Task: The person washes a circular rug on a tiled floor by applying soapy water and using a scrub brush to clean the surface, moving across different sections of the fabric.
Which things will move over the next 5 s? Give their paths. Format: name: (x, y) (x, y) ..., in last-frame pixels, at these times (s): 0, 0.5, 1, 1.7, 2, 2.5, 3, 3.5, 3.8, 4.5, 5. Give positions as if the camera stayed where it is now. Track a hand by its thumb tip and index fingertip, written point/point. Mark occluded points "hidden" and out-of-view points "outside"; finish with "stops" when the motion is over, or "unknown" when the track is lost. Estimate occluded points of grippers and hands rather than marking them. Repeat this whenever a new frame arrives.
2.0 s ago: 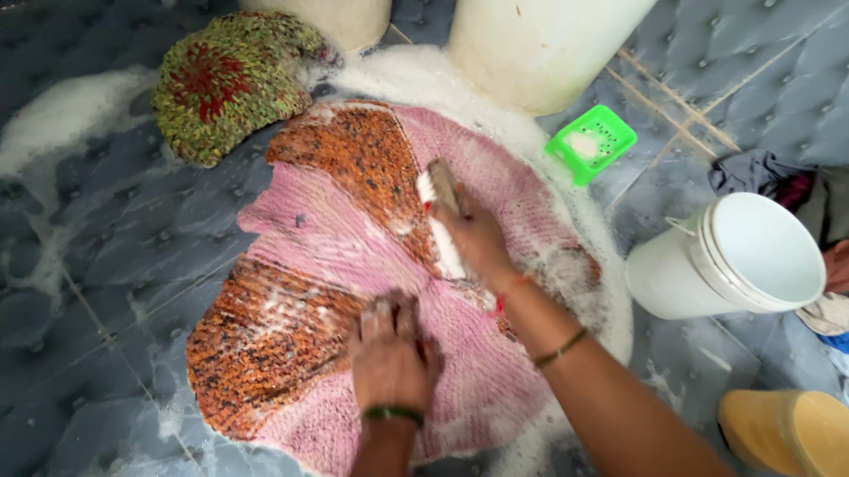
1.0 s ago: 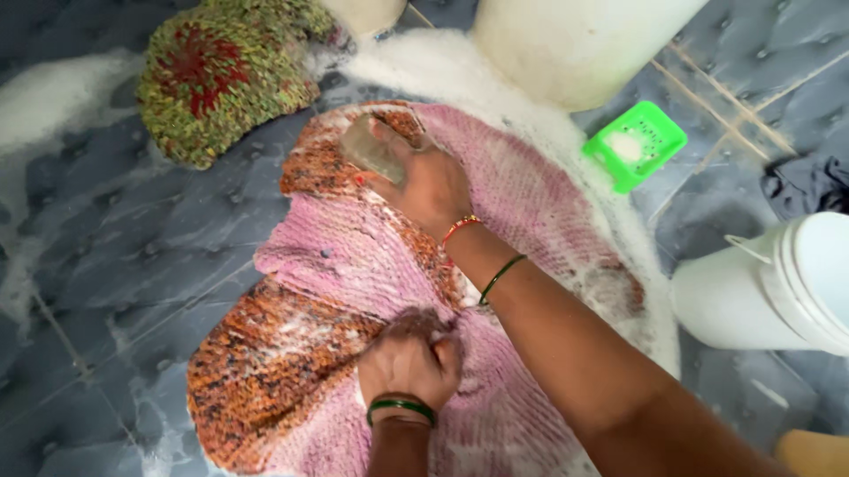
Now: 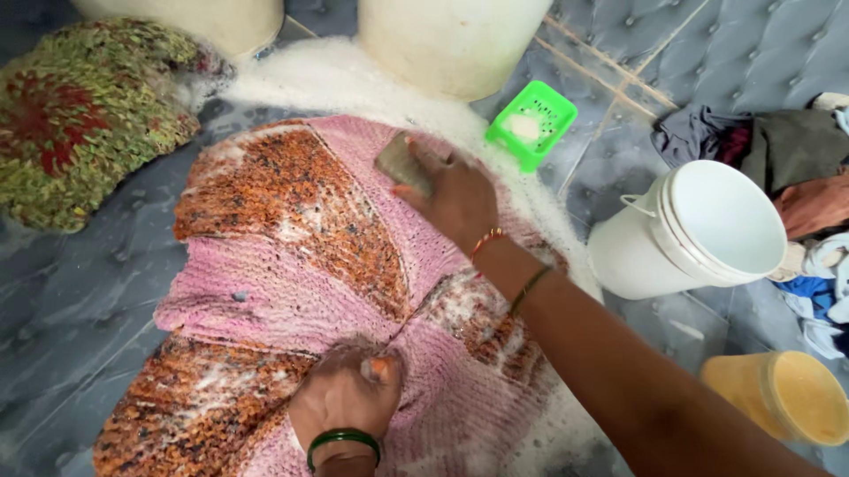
pink and orange circular rug: (365, 325) (378, 313) (372, 303) (362, 315) (357, 335) (350, 329) (341, 322) (341, 328) (339, 325) (353, 326) (353, 334)
scrub brush with white bristles: (414, 172) (447, 190) (442, 210) (435, 237) (358, 197) (307, 177) (265, 201) (368, 213) (388, 279) (428, 203) (390, 214)
left hand: (375, 353)/(361, 360) (399, 348)/(379, 343) (389, 335)/(365, 287) (443, 352)/(419, 332) (439, 380)/(415, 359) (440, 382)/(413, 360) (436, 372)/(409, 355) (431, 368)/(406, 357) (431, 363)/(403, 364) (442, 358)/(414, 344) (445, 380)/(418, 360)
right hand: (390, 197)/(408, 147) (430, 217)/(446, 158) (437, 246)/(450, 174) (418, 269)/(431, 209) (349, 230)/(341, 170) (298, 213)/(283, 151) (262, 249)/(230, 183) (358, 247)/(350, 186) (388, 308)/(375, 253) (416, 235)/(421, 177) (381, 248)/(383, 187)

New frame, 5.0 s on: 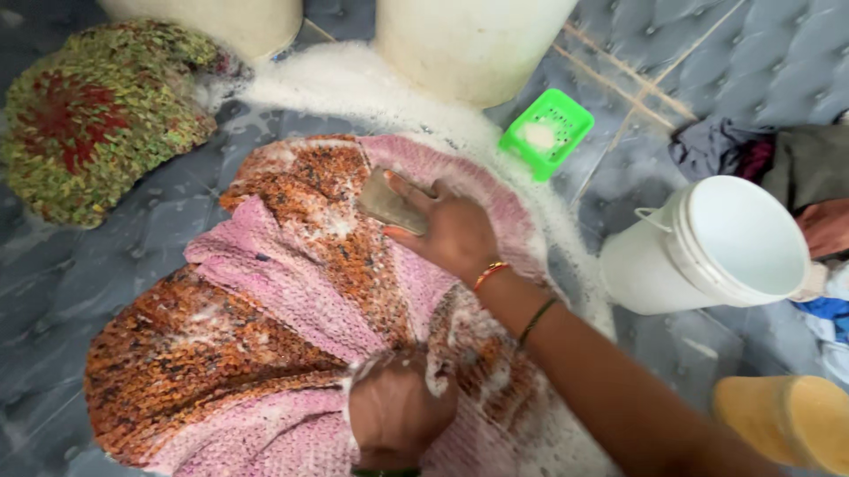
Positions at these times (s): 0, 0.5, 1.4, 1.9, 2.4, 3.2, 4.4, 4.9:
pink and orange circular rug: (358, 325) (365, 301) (357, 292) (359, 292) (362, 303) (357, 316) (348, 320) (362, 323)
scrub brush with white bristles: (398, 205) (396, 180) (392, 182) (427, 217) (512, 223) (408, 162) (417, 170) (405, 224)
left hand: (448, 374)/(422, 353) (440, 353)/(413, 325) (417, 331)/(389, 270) (402, 333)/(401, 293) (395, 345)/(397, 321) (405, 353)/(397, 333) (378, 325)/(368, 335) (315, 302)/(286, 263)
right hand: (388, 239)/(392, 178) (395, 217)/(403, 142) (400, 216)/(409, 141) (420, 259)/(440, 195) (497, 253)/(515, 206) (394, 192)/(404, 144) (412, 207)/(448, 161) (423, 280)/(442, 209)

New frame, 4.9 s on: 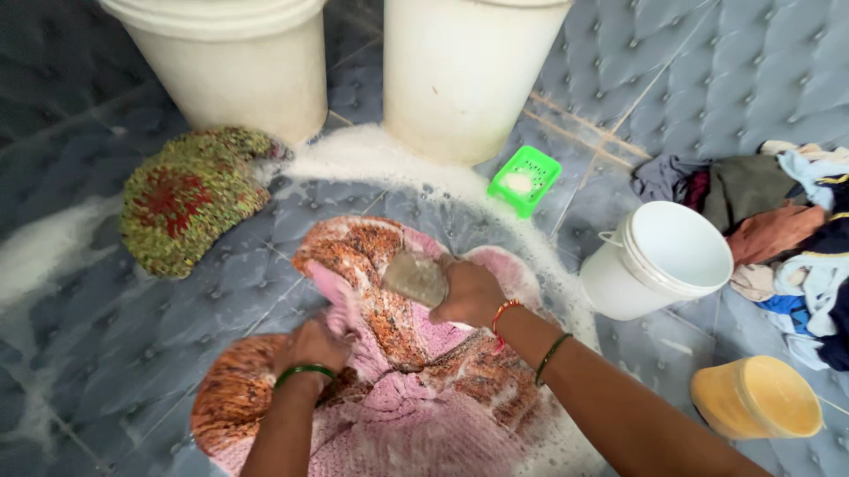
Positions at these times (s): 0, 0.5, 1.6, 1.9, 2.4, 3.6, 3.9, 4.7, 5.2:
pink and orange circular rug: (391, 360) (292, 215) (305, 261) (331, 267) (320, 265) (319, 284) (316, 300) (310, 304) (298, 302)
scrub brush with white bristles: (418, 281) outside (411, 268) (388, 305) (386, 323) (450, 358) (446, 297) (356, 278) (340, 296)
left hand: (355, 346)/(330, 320) outside (318, 353)/(293, 325) (330, 373)/(306, 323) (324, 360)/(326, 347) (390, 423)/(398, 417) (358, 388)/(348, 368) (284, 444)/(230, 432) (330, 413)/(318, 405)
right hand: (435, 322)/(444, 267) (452, 70)/outside (432, 302)/(417, 256) (412, 334)/(397, 282) (418, 344)/(401, 299) (495, 361)/(440, 337) (469, 329)/(437, 292) (357, 297)/(349, 251) (345, 322)/(327, 292)

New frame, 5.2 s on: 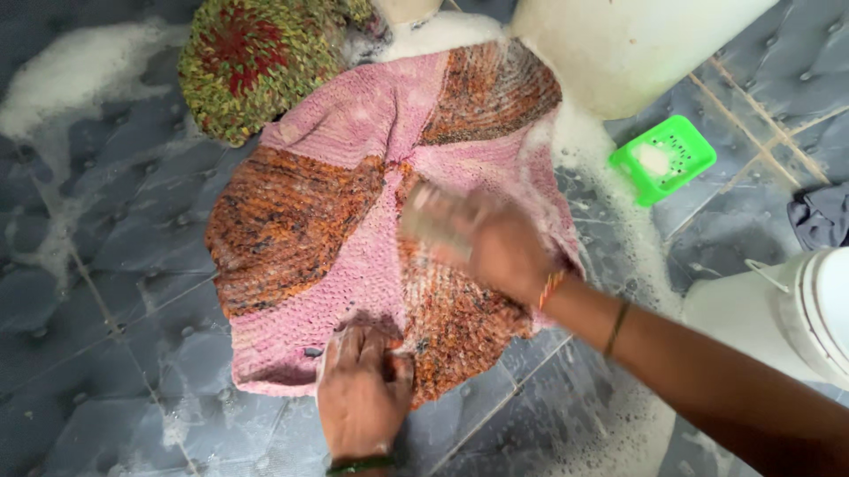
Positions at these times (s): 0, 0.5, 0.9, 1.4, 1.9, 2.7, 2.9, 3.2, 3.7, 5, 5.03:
pink and orange circular rug: (394, 216) (398, 213) (414, 208) (424, 203) (428, 205) (425, 194) (418, 198) (424, 196) (427, 201) (421, 225) (430, 232)
scrub brush with white bristles: (442, 225) (461, 207) (456, 268) (447, 307) (450, 318) (582, 231) (482, 286) (568, 237) (551, 215) (530, 200) (533, 211)
left hand: (397, 356)/(385, 341) (395, 323)/(372, 318) (404, 309)/(365, 286) (408, 308)/(363, 292) (408, 310)/(367, 297) (391, 309)/(355, 291) (391, 305)/(356, 284) (393, 306)/(355, 287) (388, 306)/(348, 281) (486, 293)/(469, 257) (485, 299)/(475, 263)
right hand: (438, 258)/(426, 214) (451, 236)/(459, 189) (451, 305)/(442, 251) (457, 346)/(442, 294) (461, 362)/(447, 304) (557, 260)/(570, 209) (480, 326)/(473, 271) (551, 266)/(556, 210) (536, 240)/(547, 189) (537, 236)/(545, 188) (532, 244)/(554, 189)

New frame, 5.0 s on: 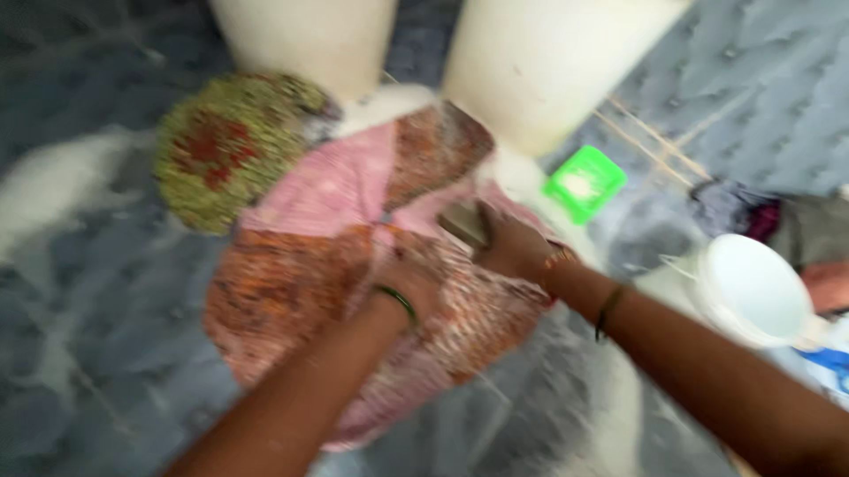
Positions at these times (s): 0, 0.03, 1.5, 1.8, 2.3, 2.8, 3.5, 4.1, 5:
pink and orange circular rug: (378, 265) (387, 270) (371, 273) (360, 272) (352, 272) (364, 277) (381, 255) (378, 257) (374, 274)
scrub brush with white bristles: (467, 227) (471, 235) (434, 332) (475, 239) (491, 226) (493, 215) (506, 201) (466, 211) (472, 195)
left hand: (448, 312)/(426, 285) (448, 318)/(432, 289) (434, 426)/(421, 418) (427, 429)/(412, 423) (426, 429)/(405, 425) (435, 429)/(415, 426) (471, 331)/(460, 313) (466, 350)/(462, 352) (461, 378)/(458, 383)
right hand: (479, 255)/(477, 214) (476, 263)/(484, 214) (416, 367)/(419, 305) (457, 251)/(478, 220) (473, 234)/(495, 202) (474, 226)/(494, 186) (492, 215)/(518, 177) (458, 230)/(469, 199) (460, 208)/(475, 181)

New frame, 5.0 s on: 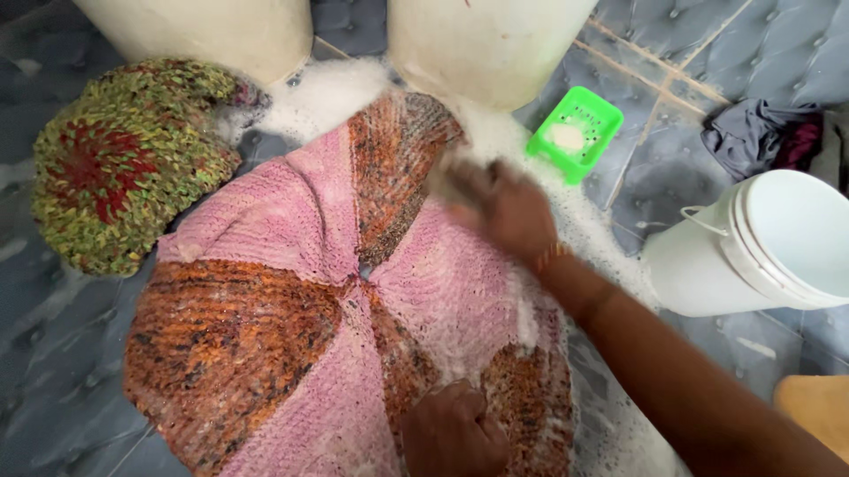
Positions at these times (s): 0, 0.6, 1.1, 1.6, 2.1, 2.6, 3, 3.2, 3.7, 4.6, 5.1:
pink and orange circular rug: (356, 305) (346, 303) (344, 306) (358, 307) (352, 295) (336, 317) (335, 319) (335, 309) (341, 307) (338, 321) (390, 354)
scrub brush with white bristles: (464, 187) (427, 163) (477, 203) (479, 276) (421, 294) (395, 329) (409, 172) (389, 337) (380, 317) (434, 201) (554, 336)
left hand: (476, 415)/(473, 420) (469, 412)/(466, 416) (466, 412)/(462, 415) (479, 406)/(474, 406) (481, 404)/(475, 398) (472, 402)/(459, 386) (475, 404)/(458, 379) (477, 402)/(458, 370) (487, 395)/(463, 350) (366, 374)/(319, 320) (357, 352)/(347, 293)
right hand: (450, 206)/(465, 169) (413, 192)/(418, 146) (461, 226)/(475, 183) (468, 307)/(471, 257) (423, 334)/(404, 289) (391, 334)/(383, 283) (399, 203)/(413, 165) (404, 358)/(378, 316) (385, 353)/(359, 300) (432, 233)/(447, 162) (537, 366)/(582, 301)

